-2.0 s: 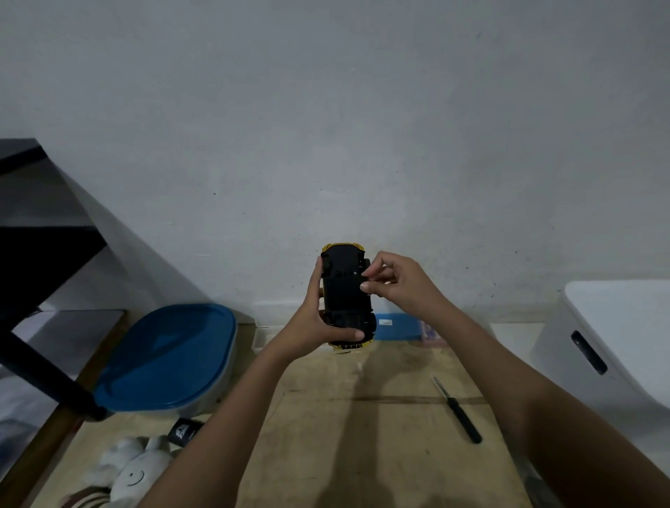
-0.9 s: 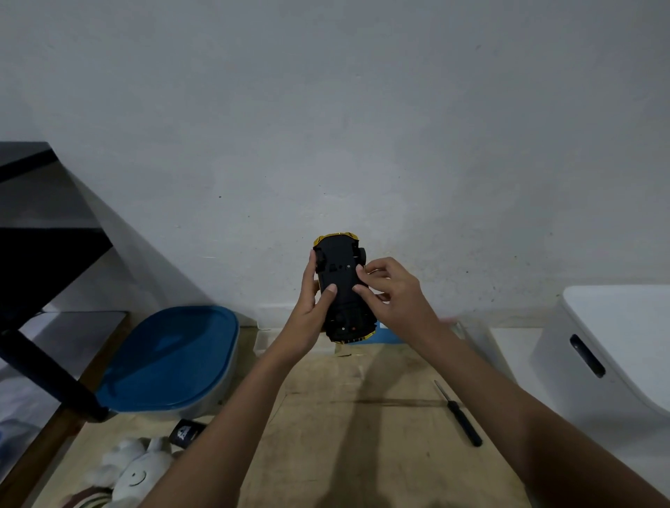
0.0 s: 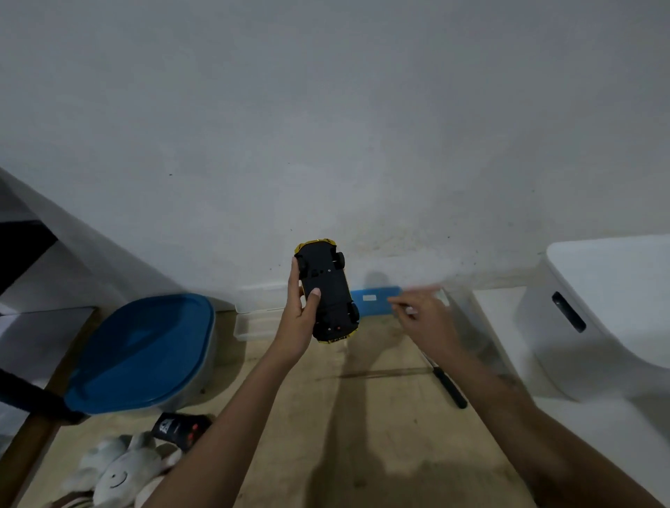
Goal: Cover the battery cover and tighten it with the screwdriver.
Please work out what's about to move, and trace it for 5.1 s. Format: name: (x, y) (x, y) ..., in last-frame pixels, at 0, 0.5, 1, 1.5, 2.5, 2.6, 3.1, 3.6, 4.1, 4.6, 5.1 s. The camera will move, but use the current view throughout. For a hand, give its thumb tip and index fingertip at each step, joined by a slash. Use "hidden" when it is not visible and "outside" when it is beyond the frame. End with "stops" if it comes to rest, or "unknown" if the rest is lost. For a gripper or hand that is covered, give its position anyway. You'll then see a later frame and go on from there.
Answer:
yellow toy car: (326, 289) (353, 302) (326, 285) (309, 276) (307, 276) (307, 276) (302, 274) (297, 270) (295, 271) (292, 267) (290, 265)
black-handled screwdriver: (446, 381) (439, 370) (399, 250) (332, 240) (335, 237) (332, 238) (315, 241) (307, 241) (302, 240) stops
left hand: (319, 285)/(297, 252) (346, 298)/(329, 266) (318, 282)/(296, 251) (302, 270)/(279, 238) (301, 269)/(276, 238) (301, 270)/(276, 239) (298, 268)/(273, 236) (292, 267)/(266, 233) (290, 267)/(264, 235) (290, 263)/(260, 230) (286, 261)/(256, 228)
right hand: (395, 306)/(388, 301) (444, 384)/(450, 378) (411, 245)/(413, 246) (346, 234)/(346, 234) (351, 225)/(355, 230) (347, 227)/(350, 230) (323, 242)/(327, 234) (324, 229)/(330, 229) (320, 236)/(315, 220) (317, 239)/(322, 233) (312, 230)/(325, 221)

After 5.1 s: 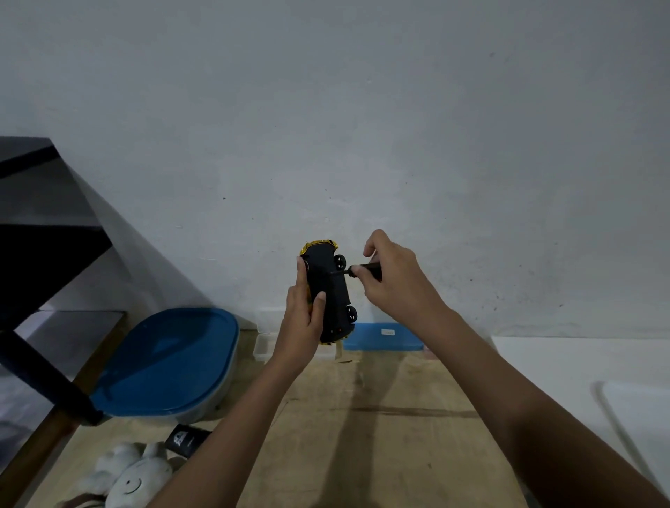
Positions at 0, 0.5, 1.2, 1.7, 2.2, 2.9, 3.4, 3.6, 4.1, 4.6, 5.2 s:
right hand: (354, 261)/(367, 255) (360, 265)/(372, 261) (358, 256)/(364, 251) (358, 259)/(369, 249) (362, 257)/(374, 245) (356, 253)/(368, 254) (358, 253)/(369, 242) (362, 245)/(375, 245) (358, 251)/(372, 247) (357, 257)/(370, 246) (370, 260)/(384, 259)

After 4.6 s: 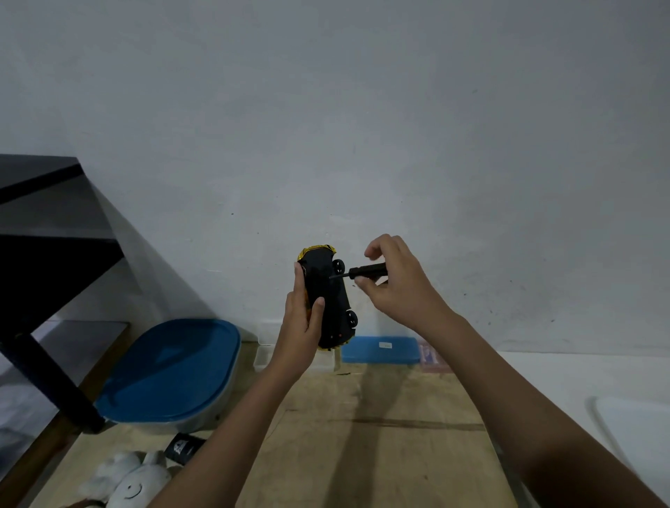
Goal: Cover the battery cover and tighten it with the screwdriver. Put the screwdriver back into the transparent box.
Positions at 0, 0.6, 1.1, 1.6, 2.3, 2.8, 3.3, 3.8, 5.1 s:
yellow toy car: (327, 296) (326, 299) (337, 301) (363, 337) (385, 384) (413, 416) (420, 425) (421, 425) (415, 403)
black-handled screwdriver: (360, 272) (364, 279) (370, 290) (413, 328) (475, 404) (498, 431) (497, 434) (481, 417) (295, 356)
long transparent hinged box: (272, 348) (272, 348) (272, 348) (272, 348) (272, 348) (272, 348) (272, 348) (272, 348) (284, 312)
left hand: (324, 293)/(299, 260) (326, 298)/(301, 262) (334, 299)/(313, 262) (362, 336)/(349, 298) (394, 385)/(369, 360) (433, 424)/(414, 384) (449, 432)/(418, 387) (433, 435)/(411, 388) (289, 360)/(264, 339)
right hand: (356, 267)/(367, 257) (367, 270)/(381, 269) (374, 295)/(376, 285) (420, 319)/(422, 327) (481, 398)/(480, 408) (505, 426)/(506, 438) (504, 431)/(504, 439) (486, 413)/(489, 422) (304, 354)/(300, 350)

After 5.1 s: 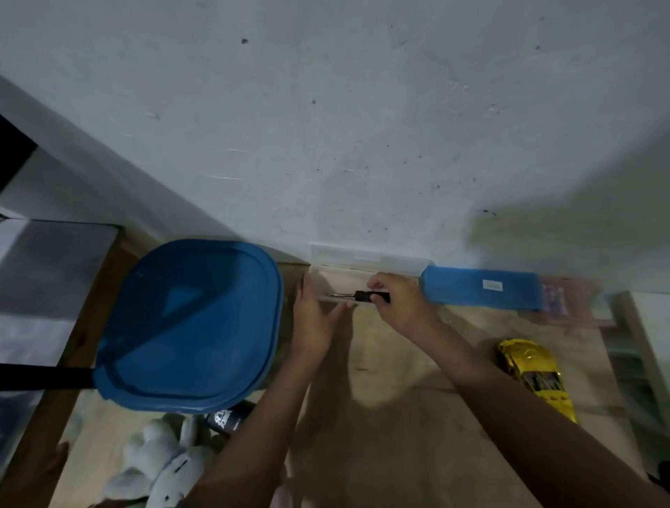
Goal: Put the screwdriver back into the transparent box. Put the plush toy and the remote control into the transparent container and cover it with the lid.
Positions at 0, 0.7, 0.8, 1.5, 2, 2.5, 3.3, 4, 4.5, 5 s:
blue container lid: (192, 325) (192, 325) (192, 325) (192, 325) (192, 325) (192, 325) (203, 319) (228, 339) (430, 430) (483, 467)
left hand: (351, 301)/(312, 267) (351, 294)/(316, 266) (349, 296)/(316, 267) (335, 283)/(313, 270) (288, 340)/(271, 307) (136, 437)/(86, 391) (146, 410)/(122, 359) (147, 423)/(127, 340) (160, 405)/(117, 341) (162, 396)/(111, 357)
right hand: (372, 295)/(366, 288) (374, 284)/(371, 274) (373, 285)/(370, 273) (376, 297)/(367, 282) (350, 311)/(336, 293) (156, 372)/(155, 361) (82, 391)/(97, 368) (82, 372)/(118, 357) (343, 496)/(362, 477) outside

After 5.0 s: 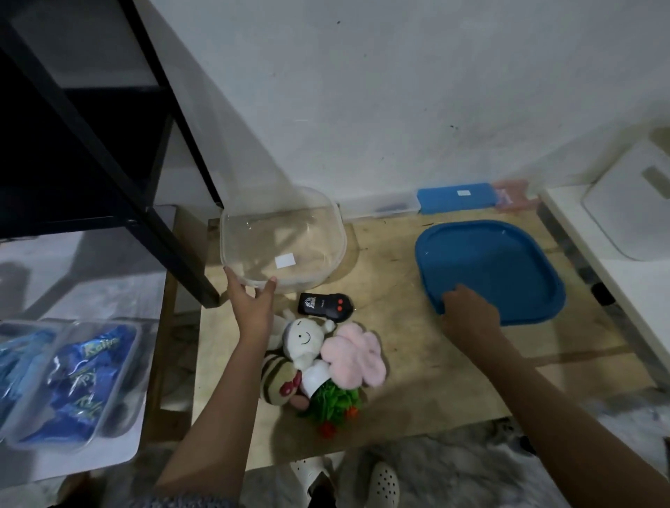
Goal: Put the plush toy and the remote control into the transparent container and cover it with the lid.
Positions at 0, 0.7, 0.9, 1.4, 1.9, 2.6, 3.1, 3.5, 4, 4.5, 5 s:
blue container lid: (489, 271) (438, 279) stops
white bunny plush: (303, 339) (303, 339) (303, 339) (304, 337) (304, 332) (254, 332) (257, 235) (266, 177) (296, 237) (294, 236) (288, 231)
striped cake plush: (281, 379) (281, 379) (281, 379) (289, 369) (289, 362) (263, 376) (267, 287) (267, 217) (282, 263) (280, 258) (279, 258)
pink flower plush: (353, 355) (353, 355) (344, 359) (352, 348) (349, 343) (354, 333) (346, 264) (309, 242) (310, 267) (304, 273) (308, 264)
left hand: (274, 279)/(227, 265) (261, 315)/(241, 284) (259, 372)/(256, 312) (292, 398)/(292, 311) (304, 385)/(286, 313) (291, 373)/(252, 330) (299, 280)/(251, 233) (297, 211)/(252, 173) (304, 261)/(278, 224) (283, 262)/(278, 220) (277, 253)/(277, 225)
right hand: (448, 308)/(449, 308) (371, 345)/(355, 318) (369, 380)/(323, 322) (355, 374)/(332, 330) (345, 360)/(335, 322) (356, 358)/(345, 318) (353, 283)/(336, 244) (321, 252)/(297, 215) (309, 265)/(302, 250) (309, 275)/(299, 253) (308, 251)/(302, 244)

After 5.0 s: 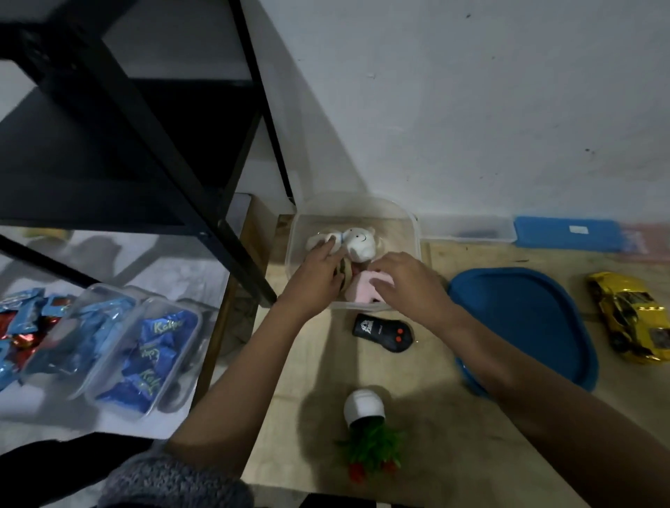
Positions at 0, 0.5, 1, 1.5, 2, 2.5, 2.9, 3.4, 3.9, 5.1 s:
black remote control: (382, 332) (378, 333) (400, 349) (451, 335) (539, 314) (512, 239) (424, 217) (389, 222) (383, 237) (414, 247)
small artificial plant in white pot: (367, 435) (367, 435) (378, 426) (387, 417) (384, 406) (353, 273) (344, 216) (345, 214) (342, 218) (360, 227)
left hand: (340, 270)/(345, 239) (363, 399)/(371, 364) (367, 408)/(371, 375) (367, 442)/(363, 378) (388, 435)/(365, 391) (357, 296)/(333, 259) (341, 230)/(323, 205) (343, 224)/(327, 199) (339, 231)/(330, 212) (479, 289)/(463, 255)
right hand: (373, 276)/(368, 265) (383, 347)/(373, 320) (406, 360)/(391, 327) (434, 334)/(452, 284) (538, 301)/(564, 281) (513, 228)/(521, 240) (418, 227)/(442, 225) (394, 225)/(397, 216) (395, 254)/(385, 239) (546, 317)/(561, 291)

